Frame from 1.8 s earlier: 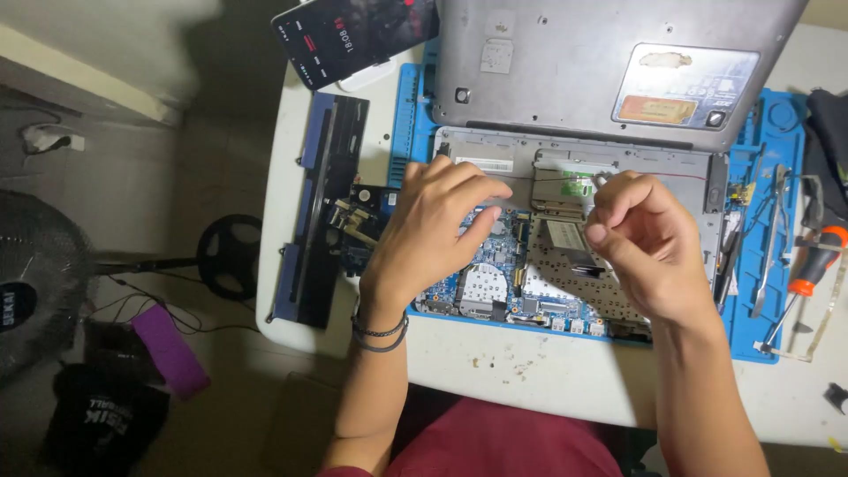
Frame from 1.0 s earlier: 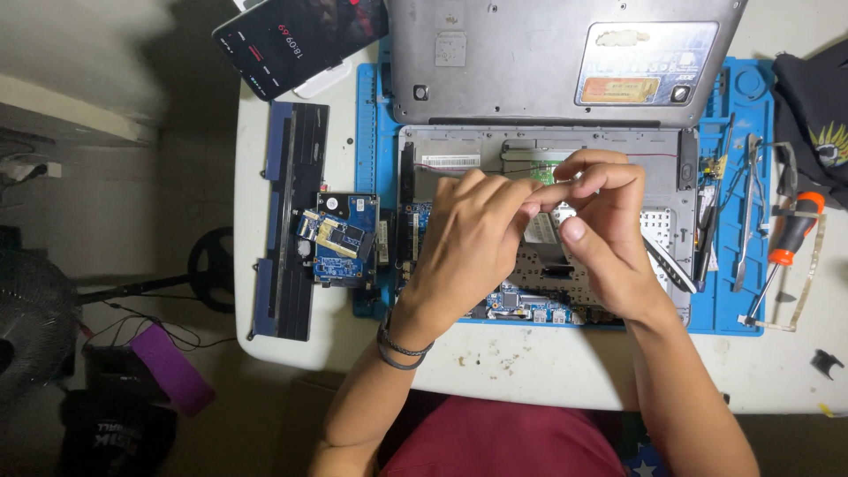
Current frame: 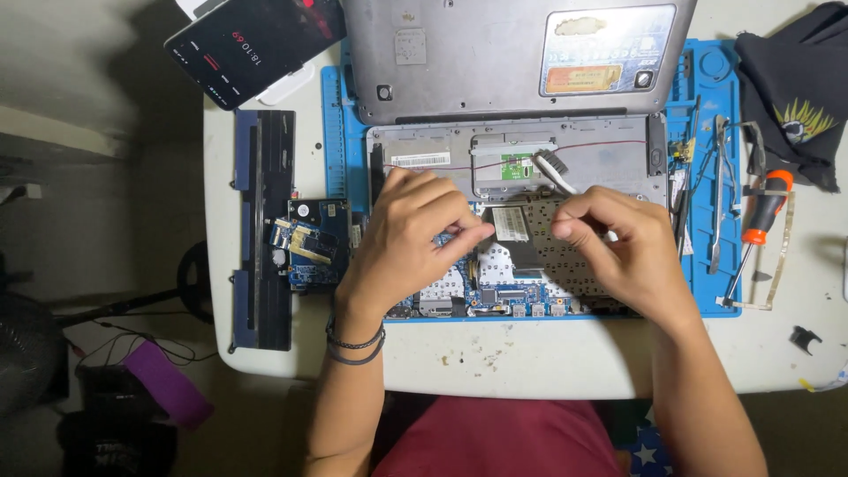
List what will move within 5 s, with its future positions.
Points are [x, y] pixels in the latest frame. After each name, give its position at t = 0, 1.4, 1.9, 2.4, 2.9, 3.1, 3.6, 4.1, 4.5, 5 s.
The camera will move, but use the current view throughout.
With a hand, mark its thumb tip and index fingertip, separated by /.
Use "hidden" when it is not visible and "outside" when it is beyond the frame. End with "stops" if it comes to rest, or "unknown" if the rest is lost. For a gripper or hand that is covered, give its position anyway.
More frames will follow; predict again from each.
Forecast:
black ribbon cable with white label: [517, 241] [512, 260] stops
left hand: [494, 229]/[455, 237] [504, 290]/[504, 261] [505, 283]/[497, 268] [501, 283]/[498, 264] [504, 277]/[493, 262] [499, 282]/[495, 267] [498, 276]/[494, 263] stops
right hand: [556, 220]/[561, 230] [534, 275]/[520, 267] [523, 289]/[515, 270] [519, 283]/[523, 271] [515, 292]/[519, 264] [517, 285]/[520, 261] [518, 276]/[519, 257] [517, 277]/[518, 252] [515, 280]/[509, 242] [519, 283]/[513, 243]

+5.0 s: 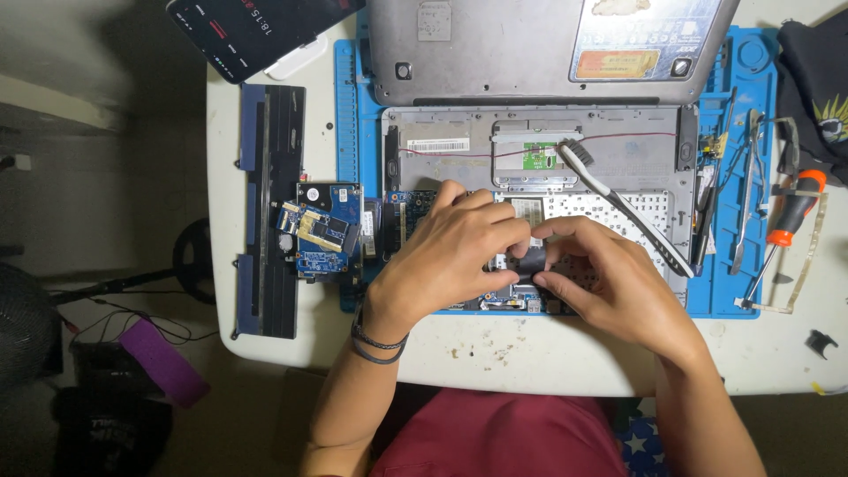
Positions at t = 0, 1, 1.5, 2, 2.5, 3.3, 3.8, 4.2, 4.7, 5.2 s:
black ribbon cable with white label: [531, 257] [532, 257] [529, 256] [532, 255] [531, 254] [533, 254] [541, 259] [537, 267] [548, 254] [545, 257]
left hand: [513, 270]/[509, 257] [514, 269]/[509, 258] [514, 273]/[510, 257] [510, 270]/[511, 258] [512, 271]/[503, 260] [509, 274]/[500, 260] [524, 259]/[538, 247] [537, 282]/[553, 261] [539, 261]/[523, 269] [537, 268]/[515, 274]
right hand: [539, 278]/[535, 237] [540, 275]/[541, 244] [538, 278]/[535, 244] [536, 284]/[530, 235] [533, 278]/[529, 236] [530, 286]/[525, 235] [540, 284]/[550, 224] [552, 284]/[581, 245] [545, 279]/[547, 252] [545, 278]/[552, 259]

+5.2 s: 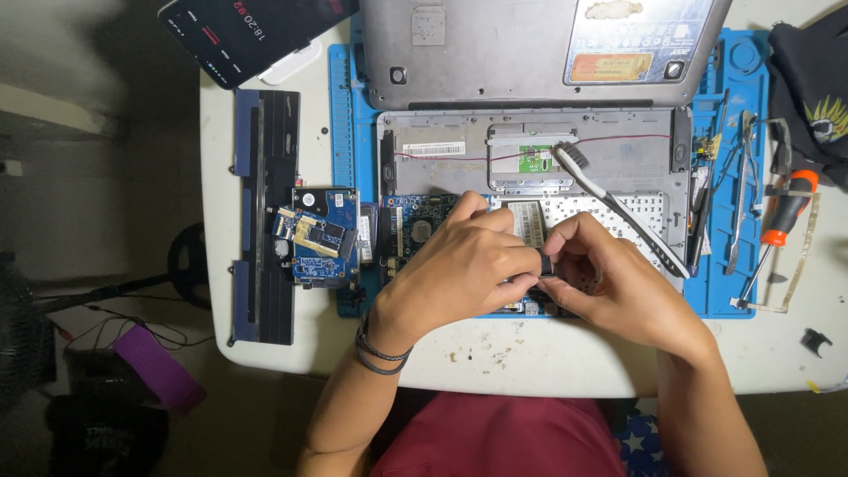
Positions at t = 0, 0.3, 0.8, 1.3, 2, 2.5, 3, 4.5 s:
black ribbon cable with white label: [543, 260] [535, 255] [534, 257] [530, 248] [540, 265] [532, 245] stops
left hand: [535, 271]/[514, 278] [526, 265]/[502, 281] [527, 264]/[503, 278] [522, 264]/[501, 283] [536, 262]/[509, 272] [520, 275]/[504, 284] [516, 274]/[499, 285] [516, 276]/[497, 288]
right hand: [544, 281]/[550, 262] [536, 290]/[549, 252] [535, 285]/[555, 258] [540, 282]/[531, 270] [545, 277]/[537, 269] [542, 290]/[541, 283] [538, 288]/[535, 281] [543, 291]/[536, 288]

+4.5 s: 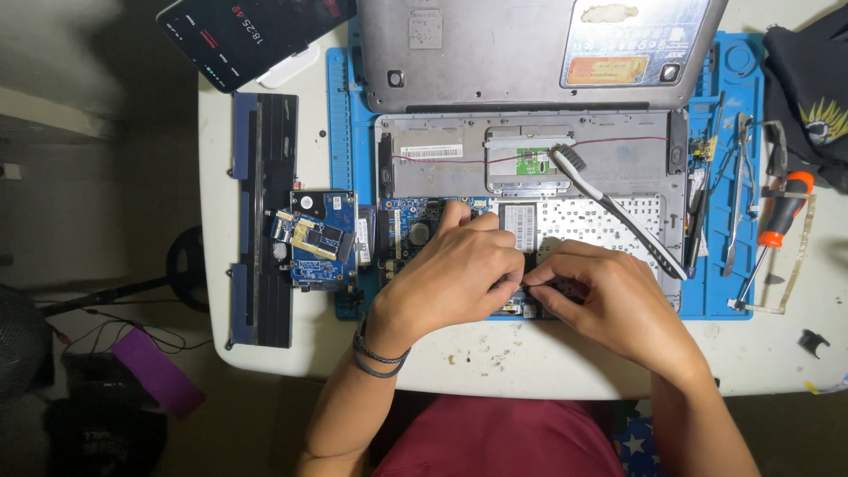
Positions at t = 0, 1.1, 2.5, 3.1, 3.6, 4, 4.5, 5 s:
right hand: [539, 293]/[533, 291] [536, 285]/[540, 278] [531, 285]/[549, 289] [532, 289]/[535, 284] [535, 291]/[543, 288] [529, 289]/[553, 292] [532, 289]/[552, 294] [536, 289]/[544, 295]

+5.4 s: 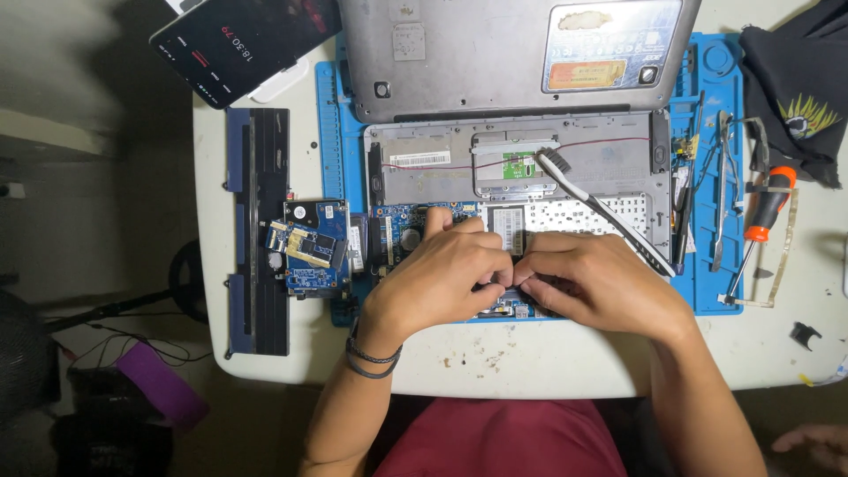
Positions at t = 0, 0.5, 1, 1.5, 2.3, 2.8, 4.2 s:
black ribbon cable with white label: [514, 248] [515, 247] [515, 247] [515, 248] [516, 251] [522, 263] [525, 245]
left hand: [499, 285]/[489, 291] [501, 281]/[485, 295] [499, 280]/[484, 295] [499, 280]/[483, 295] [494, 279]/[491, 287] [513, 288]/[497, 279] [513, 279]/[507, 256]
right hand: [520, 285]/[535, 294] [522, 285]/[537, 293] [527, 290]/[527, 293] [526, 287]/[539, 294] [531, 292]/[517, 284] [527, 286]/[522, 264] [527, 274]/[527, 264]

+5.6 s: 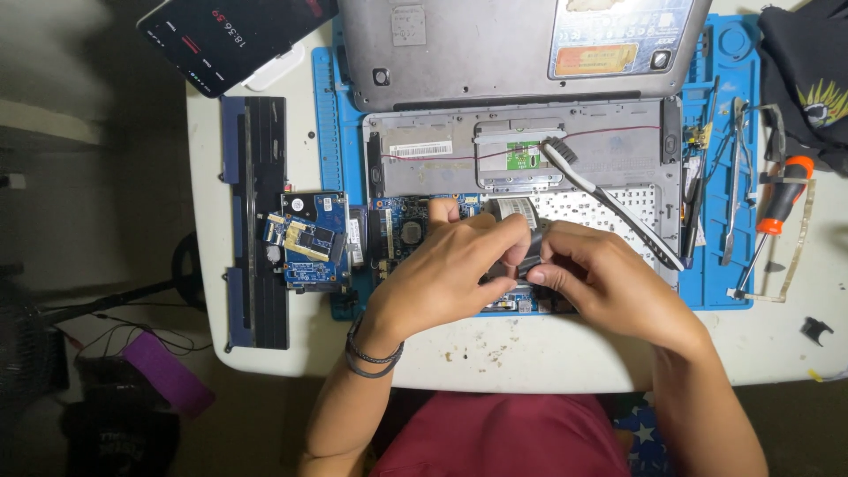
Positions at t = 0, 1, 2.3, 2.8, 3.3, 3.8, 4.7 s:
left hand: [502, 278]/[506, 262] [487, 269]/[487, 272] [484, 269]/[481, 276] [484, 272]/[484, 278] stops
right hand: [527, 273]/[554, 283] [520, 280]/[546, 277] [516, 284]/[548, 288] [513, 285]/[545, 289] [513, 279]/[546, 292] [512, 285]/[543, 292] [507, 288]/[538, 289]

